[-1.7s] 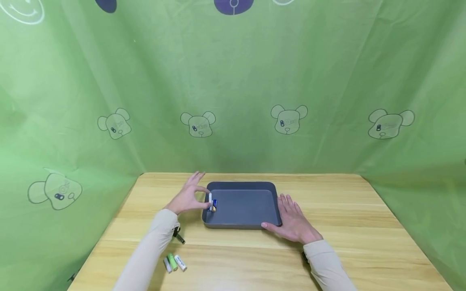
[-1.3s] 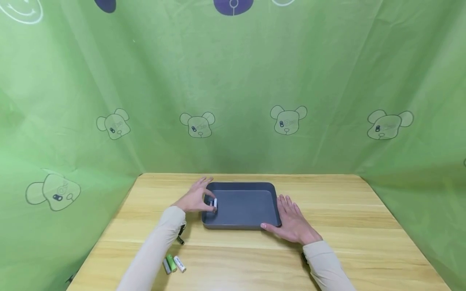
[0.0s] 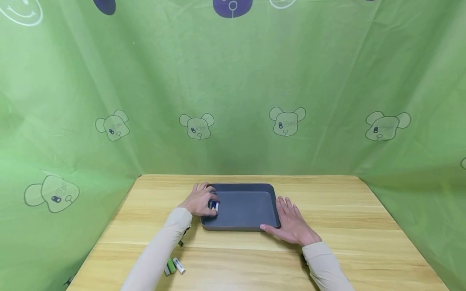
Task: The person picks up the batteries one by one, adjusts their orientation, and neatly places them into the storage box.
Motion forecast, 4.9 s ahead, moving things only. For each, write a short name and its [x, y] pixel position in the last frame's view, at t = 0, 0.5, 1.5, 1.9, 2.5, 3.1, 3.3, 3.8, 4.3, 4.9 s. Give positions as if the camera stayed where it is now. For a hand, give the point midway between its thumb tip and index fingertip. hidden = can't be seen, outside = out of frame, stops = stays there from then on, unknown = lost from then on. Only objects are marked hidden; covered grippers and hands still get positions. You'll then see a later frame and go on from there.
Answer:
light green battery: [172, 266] [172, 266] [172, 266] [172, 266] [170, 261] [169, 251] [173, 240] [189, 214] [206, 202] [218, 203]
left hand: [230, 206] [229, 205] [195, 213] [186, 242] [184, 263] [184, 255] [187, 242] [201, 215] [218, 203] [229, 204]

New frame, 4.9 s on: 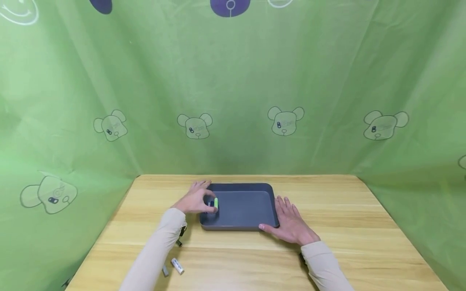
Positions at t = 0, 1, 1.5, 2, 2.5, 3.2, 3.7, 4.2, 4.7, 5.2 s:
dark green battery: [179, 243] [179, 243] [179, 243] [179, 243] [179, 243] [179, 243] [177, 241] [176, 240] [176, 240] [184, 224]
left hand: [228, 204] [230, 207] [230, 207] [227, 197] [209, 197] [192, 229] [190, 237] [193, 238] [191, 240] [198, 224]

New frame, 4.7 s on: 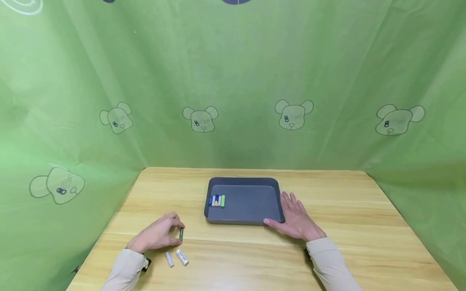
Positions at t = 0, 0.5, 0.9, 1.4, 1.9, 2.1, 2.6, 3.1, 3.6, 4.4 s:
dark green battery: [181, 234] [189, 218] [200, 203] [213, 194] [224, 198] [226, 200] stops
left hand: [196, 234] [203, 218] [213, 203] [226, 195] [237, 198] [238, 200] [239, 202] [239, 202] [237, 195] [206, 223]

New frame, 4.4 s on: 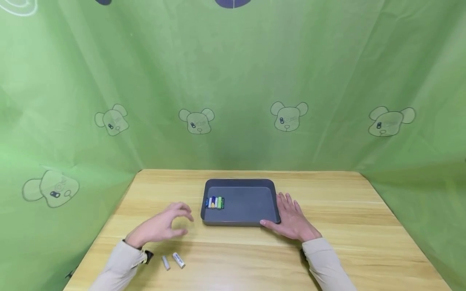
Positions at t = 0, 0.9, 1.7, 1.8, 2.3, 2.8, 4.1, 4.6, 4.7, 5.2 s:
large white battery: [178, 260] [182, 257] [186, 256] [187, 257] [190, 248] [202, 213] [225, 201] stops
left hand: [202, 224] [200, 253] [199, 257] [200, 257] [204, 249] [215, 215] [237, 202] stops

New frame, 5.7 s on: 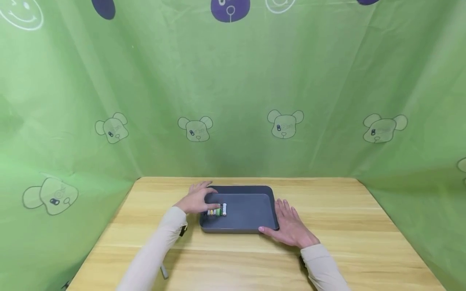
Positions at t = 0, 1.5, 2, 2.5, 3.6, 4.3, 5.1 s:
small pale gray battery: [165, 272] [162, 271] [163, 270] [162, 270] [196, 223] [215, 203] [225, 205]
left hand: [230, 199] [177, 272] [181, 269] [178, 270] [209, 223] [228, 204] [239, 207]

